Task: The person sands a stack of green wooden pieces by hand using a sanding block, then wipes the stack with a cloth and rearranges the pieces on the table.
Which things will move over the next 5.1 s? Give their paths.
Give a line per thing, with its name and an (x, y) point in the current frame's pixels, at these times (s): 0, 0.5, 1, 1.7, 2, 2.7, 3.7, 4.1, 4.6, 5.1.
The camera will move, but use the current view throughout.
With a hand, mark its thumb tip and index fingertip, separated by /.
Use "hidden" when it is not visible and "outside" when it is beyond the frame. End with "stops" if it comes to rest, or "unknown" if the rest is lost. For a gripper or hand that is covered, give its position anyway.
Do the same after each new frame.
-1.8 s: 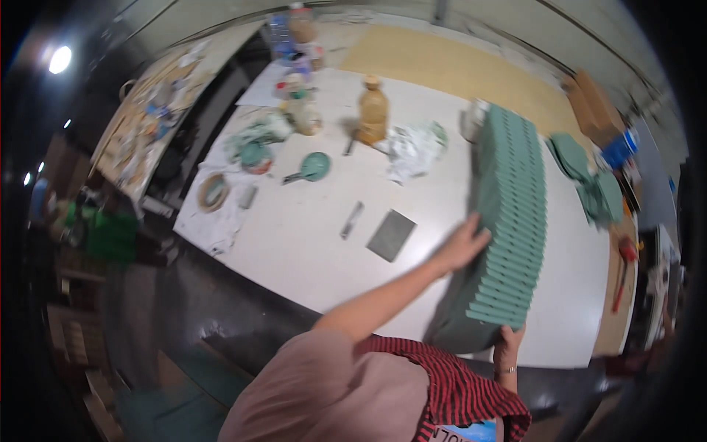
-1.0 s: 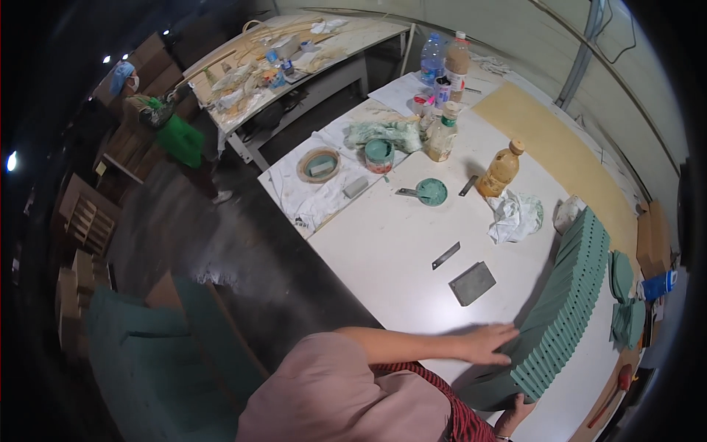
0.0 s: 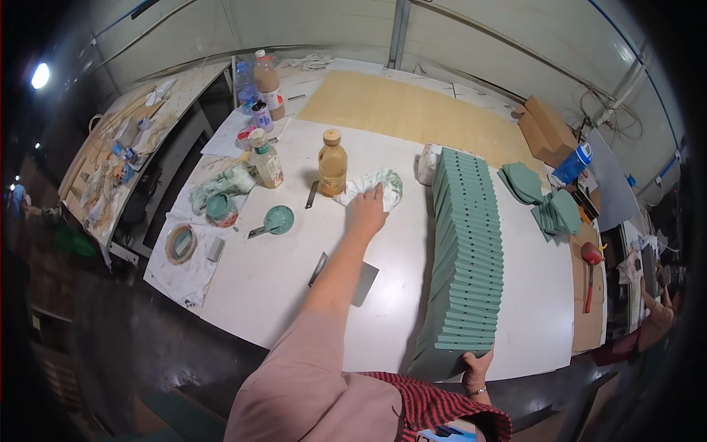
long stack of green wooden pieces: (467, 256) (467, 243) (458, 251) (459, 267) (459, 268) (460, 265) (468, 265) (469, 264) (470, 262) (461, 256)
green-stained white cloth: (373, 189) (491, 309) (445, 314) (414, 270) (405, 269) (333, 237) stops
left hand: (386, 215)/(379, 188) (480, 326)/(486, 320) (427, 322)/(453, 327) (438, 296)/(457, 300) (431, 284)/(442, 292) (398, 355)/(410, 301) (376, 285)/(367, 255) (411, 283)/(410, 267) (433, 196)/(425, 187) (448, 162)/(435, 163)
right hand: (465, 353)/(484, 329) (465, 357)/(482, 329) (449, 349)/(477, 318) (453, 352)/(479, 318) (453, 352)/(479, 319) (455, 352)/(479, 319) (461, 350)/(481, 335) (463, 351)/(492, 349) (433, 365)/(480, 360) (404, 362)/(474, 360)

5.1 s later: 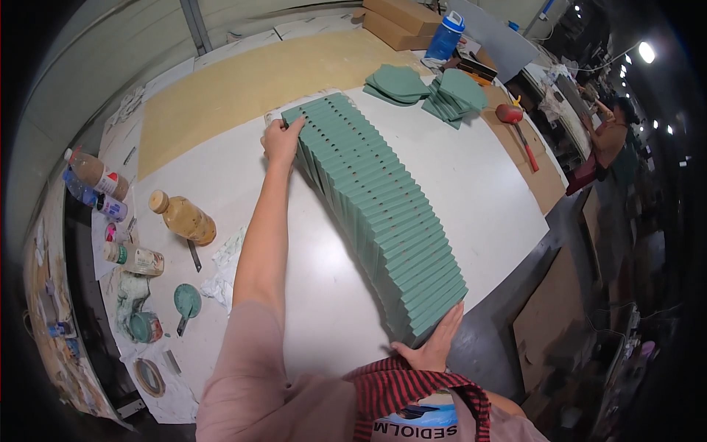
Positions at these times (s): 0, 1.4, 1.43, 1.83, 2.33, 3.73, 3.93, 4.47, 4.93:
long stack of green wooden pieces: (378, 204) (409, 216) (412, 216) (412, 214) (417, 215) (346, 225) (335, 234) (329, 235) (327, 230)
left hand: (304, 118)/(293, 126) (396, 118)/(371, 112) (400, 118)/(373, 112) (417, 115)/(387, 99) (419, 124)/(392, 108) (347, 323)/(323, 325) (368, 336)/(340, 344) (373, 338)/(349, 343) (374, 334)/(356, 336)
right hand: (392, 344)/(456, 305) (462, 279)/(461, 267) (464, 279)/(463, 267) (461, 277)/(462, 267) (463, 276)/(464, 268) (392, 158)/(378, 159) (356, 156)/(344, 160) (363, 144)/(350, 136) (370, 127)/(363, 127)

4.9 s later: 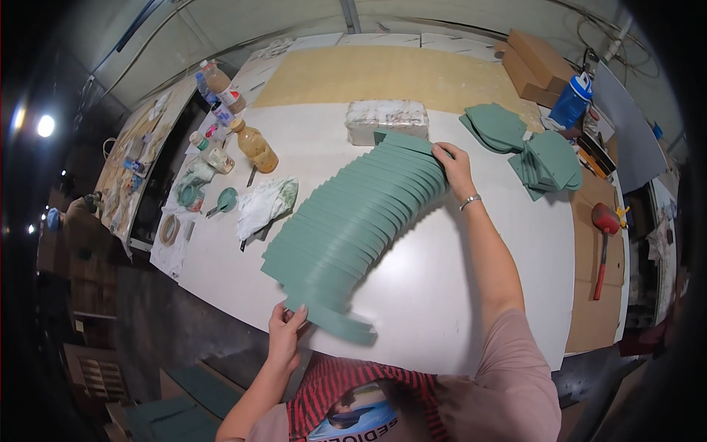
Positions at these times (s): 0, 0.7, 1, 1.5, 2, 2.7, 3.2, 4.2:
long stack of green wooden pieces: (353, 218) (350, 221) (350, 221) (346, 221) (346, 219) (344, 222) (344, 229) (357, 235)
left hand: (304, 307)/(298, 300) (299, 308)/(300, 309) (302, 306)/(302, 304) (299, 306)/(300, 303) (295, 305)/(300, 301) (288, 305)/(297, 303) (297, 305)/(311, 302) (263, 226)/(267, 217)
right hand: (431, 150)/(432, 149) (443, 150)/(444, 146) (438, 151)/(440, 147) (429, 150)/(437, 143) (429, 148)/(438, 143) (421, 149)/(434, 153) (391, 144)/(402, 136) (411, 177)/(433, 145)

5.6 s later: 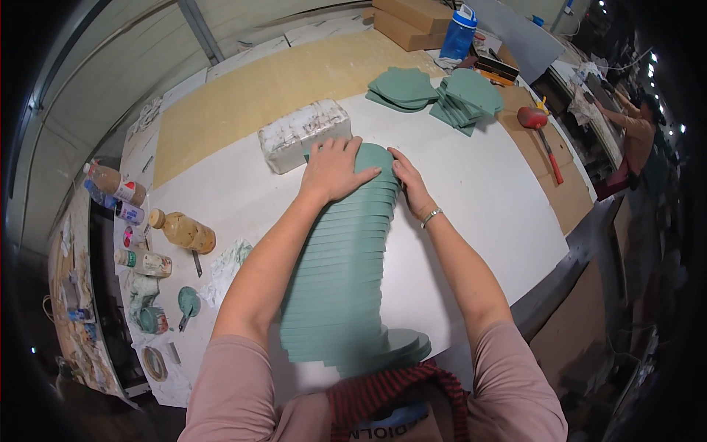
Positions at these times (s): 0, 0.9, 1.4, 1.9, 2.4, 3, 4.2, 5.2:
long stack of green wooden pieces: (342, 256) (344, 259) (344, 267) (345, 267) (343, 262) (340, 269) (336, 278) (335, 285)
left hand: (375, 172)/(356, 141) (380, 171)/(354, 143) (382, 174)/(352, 151) (382, 171)/(352, 150) (380, 168)/(351, 149) (367, 166)/(352, 135) (308, 361)/(321, 332) (313, 363)/(317, 323)
right hand: (394, 162)/(388, 150) (431, 360)/(424, 359) (397, 368)/(396, 347) (395, 366)/(395, 347) (379, 358)/(384, 337) (376, 358)/(369, 350) (389, 366)/(403, 340) (371, 360)/(371, 350)

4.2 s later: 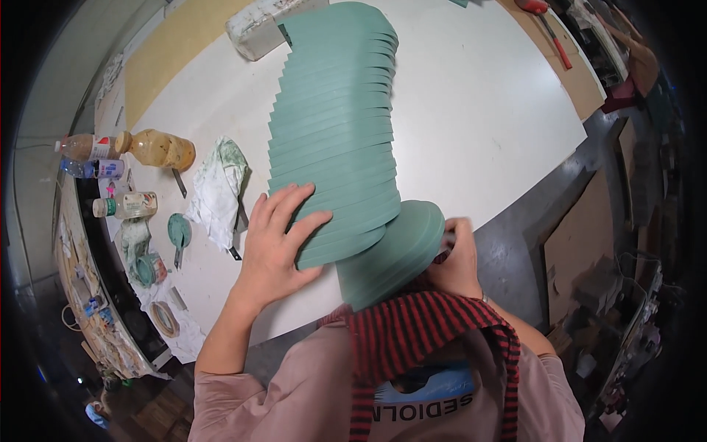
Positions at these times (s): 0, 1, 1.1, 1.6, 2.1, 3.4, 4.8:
long stack of green wooden pieces: (335, 149) (334, 154) (335, 153) (330, 144) (325, 134) (325, 138) (322, 122)
left hand: (315, 261)/(325, 215) (321, 261)/(318, 202) (319, 254)/(302, 191) (249, 207)/(246, 157) (234, 174)/(250, 146) (255, 231)/(275, 193) (301, 210)/(280, 170)
right hand: (414, 256)/(425, 222) (391, 250)/(391, 235) (392, 249)/(391, 232) (386, 247)/(390, 219) (367, 254)/(373, 194) (373, 243)/(386, 186) (370, 250)/(370, 159)

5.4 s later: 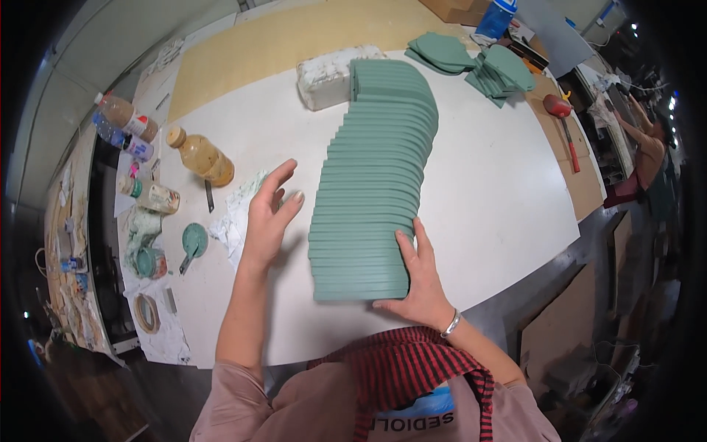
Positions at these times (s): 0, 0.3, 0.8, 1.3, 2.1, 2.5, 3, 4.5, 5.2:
long stack of green wooden pieces: (370, 182) (369, 181) (372, 174) (370, 179) (359, 200) (358, 220) (358, 224) (381, 247) (385, 244)
left hand: (299, 195)/(293, 163) (343, 134)/(340, 111) (396, 76)/(384, 58) (408, 93)/(378, 81) (372, 98)/(336, 92) (329, 103)/(291, 109) (317, 104)/(281, 115) (279, 313)/(268, 305) (318, 342)/(311, 338)
right hand: (378, 303)/(398, 230) (372, 309)/(389, 242) (368, 310)/(391, 249) (367, 312)/(397, 253) (397, 311)/(407, 265) (423, 300)/(441, 254) (417, 318)/(432, 295) (453, 193)/(427, 175) (429, 158)/(408, 157)

